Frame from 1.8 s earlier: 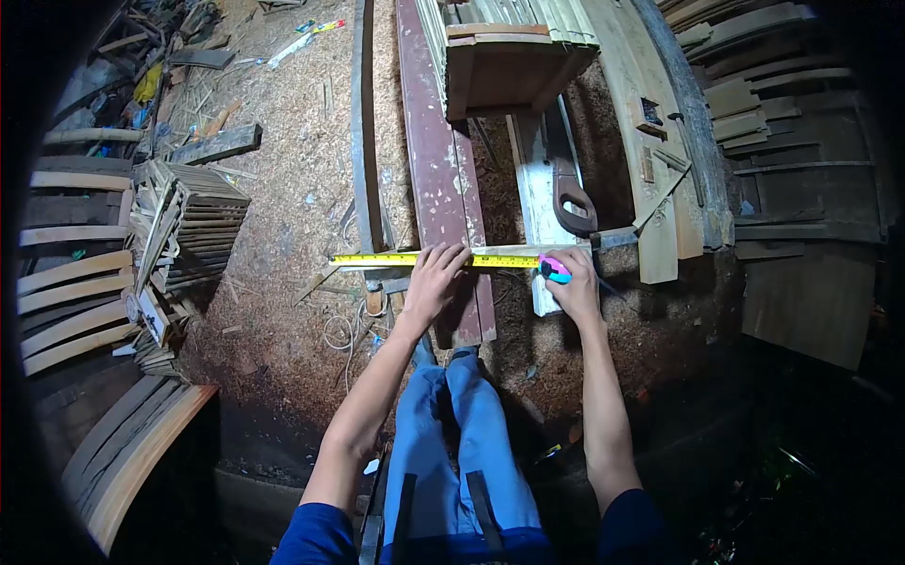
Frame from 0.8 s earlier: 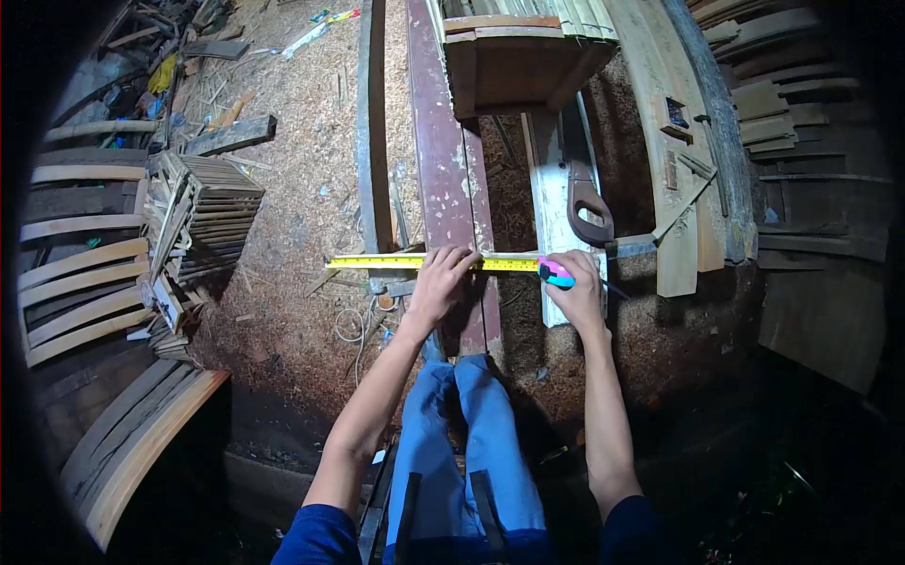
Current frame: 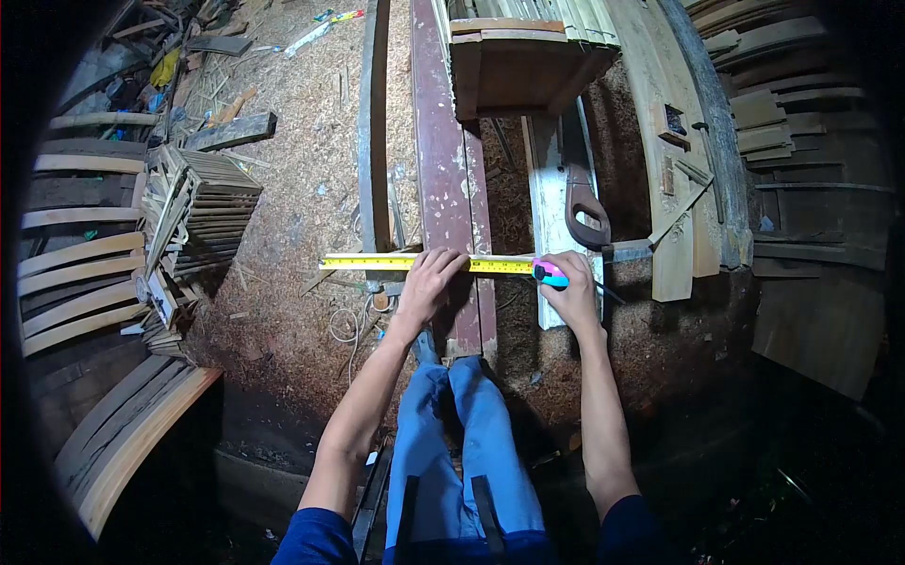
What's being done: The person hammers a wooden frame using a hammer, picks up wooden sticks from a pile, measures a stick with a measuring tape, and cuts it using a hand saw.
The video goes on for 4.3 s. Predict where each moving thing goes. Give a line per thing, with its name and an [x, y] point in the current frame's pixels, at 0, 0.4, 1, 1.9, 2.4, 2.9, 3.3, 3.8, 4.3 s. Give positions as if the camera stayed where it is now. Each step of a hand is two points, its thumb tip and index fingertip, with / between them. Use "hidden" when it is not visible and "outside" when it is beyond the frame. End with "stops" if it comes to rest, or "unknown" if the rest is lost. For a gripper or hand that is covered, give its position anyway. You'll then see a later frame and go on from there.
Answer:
left hand: [446, 284]/[465, 254] [445, 286]/[466, 256] [485, 282]/[502, 258] [480, 279]/[502, 255] [476, 280]/[492, 262] [460, 286]/[480, 268] [449, 293]/[469, 266] [463, 302]/[483, 270] [472, 282]/[494, 255]
right hand: [548, 284]/[545, 260] [551, 286]/[551, 263] [554, 287]/[554, 262] stops

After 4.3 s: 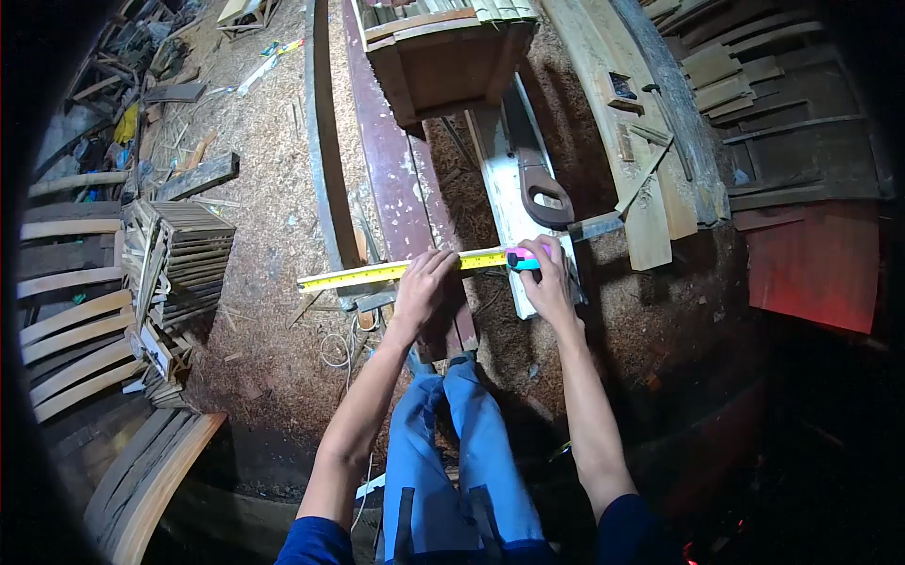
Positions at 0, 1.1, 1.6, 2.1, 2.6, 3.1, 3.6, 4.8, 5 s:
pink and blue tape measure with yellow blade: [523, 258] [524, 255] [521, 256] [657, 251] [664, 183] [657, 174] stops
thin pale wooden stick: [421, 263] [414, 266] [418, 264] [474, 250] [474, 250] [474, 250] [446, 255] [426, 276] [427, 274]
hand saw with brown handle: [532, 161] [532, 161] [532, 161] [532, 161] [532, 161] [532, 161] [527, 151] [492, 258] [500, 285]
left hand: [439, 283]/[455, 252] [436, 281]/[451, 254] [450, 276]/[457, 247] [601, 262]/[613, 233] [625, 206]/[638, 182] [597, 227]/[606, 197] [482, 266]/[482, 243] [459, 248]/[449, 209] [458, 248]/[440, 210]
right hand: [526, 268]/[523, 245] [522, 266]/[523, 242] [525, 263]/[525, 240] [666, 250]/[677, 238] [669, 174]/[685, 170] [650, 184]/[659, 172] [524, 225]/[537, 202] [513, 313]/[513, 325] [519, 349]/[514, 354]

